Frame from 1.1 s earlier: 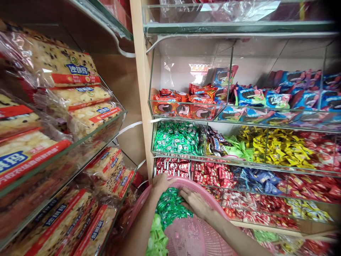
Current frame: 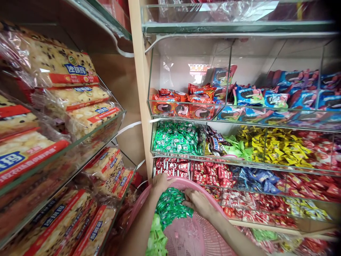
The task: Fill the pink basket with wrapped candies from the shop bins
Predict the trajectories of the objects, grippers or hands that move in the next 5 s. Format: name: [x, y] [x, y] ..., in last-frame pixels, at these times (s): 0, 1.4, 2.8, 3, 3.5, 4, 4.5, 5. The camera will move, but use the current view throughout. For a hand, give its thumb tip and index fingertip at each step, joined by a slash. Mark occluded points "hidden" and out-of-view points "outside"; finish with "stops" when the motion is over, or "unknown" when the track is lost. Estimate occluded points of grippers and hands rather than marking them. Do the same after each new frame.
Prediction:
pink plastic basket: [180, 230] [180, 220] stops
right hand: [184, 202]/[188, 202] [178, 137]/[177, 139] [174, 135]/[173, 134] [174, 137]/[172, 137] [170, 147]/[173, 146] [176, 142]/[174, 143] [175, 142]/[173, 143] [173, 141]/[171, 138]

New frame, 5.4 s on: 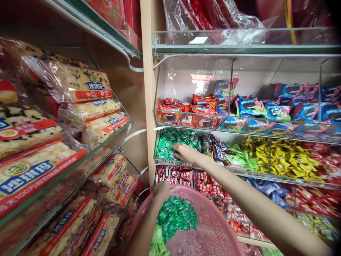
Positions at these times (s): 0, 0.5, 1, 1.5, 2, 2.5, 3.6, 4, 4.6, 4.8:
green wrapped candy: hidden [170, 150] [173, 149] [185, 189] [181, 197] hidden hidden hidden hidden hidden
left hand: [178, 186]/[169, 188] [179, 187]/[169, 188] [179, 186]/[169, 188] [177, 181]/[170, 189] [177, 179]/[170, 189] [178, 180]/[171, 189] [177, 182]/[170, 189] stops
right hand: [174, 153]/[170, 151] [172, 154]/[168, 152] [173, 151]/[169, 149] [186, 191]/[181, 188] [185, 198]/[182, 199] [187, 202]/[183, 199] [182, 190]/[181, 192] [189, 153]/[191, 152] [198, 149]/[198, 148] [199, 145]/[198, 144]

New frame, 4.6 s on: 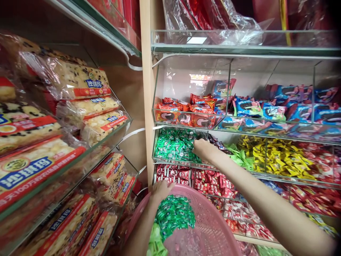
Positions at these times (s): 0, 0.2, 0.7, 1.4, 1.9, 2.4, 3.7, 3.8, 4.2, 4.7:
right hand: [196, 149]/[196, 148] [197, 144]/[196, 144] [183, 151]/[182, 145] [182, 156]/[180, 148] [180, 156]/[180, 149] [180, 151]/[178, 145] [175, 151]/[177, 151] [175, 154]/[176, 151] [177, 158]/[177, 154] [171, 156]/[171, 153]

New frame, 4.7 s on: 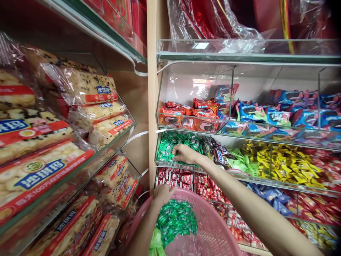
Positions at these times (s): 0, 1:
right hand: [174, 159]/[174, 156] [172, 147]/[167, 147]

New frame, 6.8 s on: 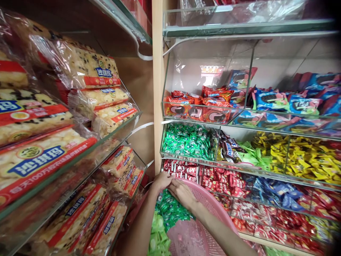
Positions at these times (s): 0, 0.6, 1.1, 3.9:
right hand: [170, 188]/[169, 190] [171, 189]/[168, 191] [172, 199]/[169, 198] [186, 152]/[184, 151]

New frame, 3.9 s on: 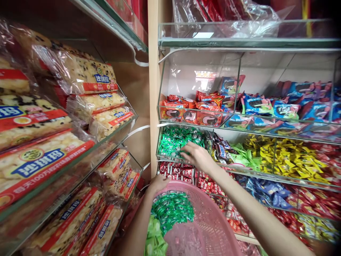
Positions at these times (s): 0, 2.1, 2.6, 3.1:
green wrapped candy: [181, 151] [169, 173] [177, 201] hidden
right hand: [181, 154]/[180, 153] [174, 176]/[170, 174] [180, 204]/[177, 203] [181, 208]/[180, 212]

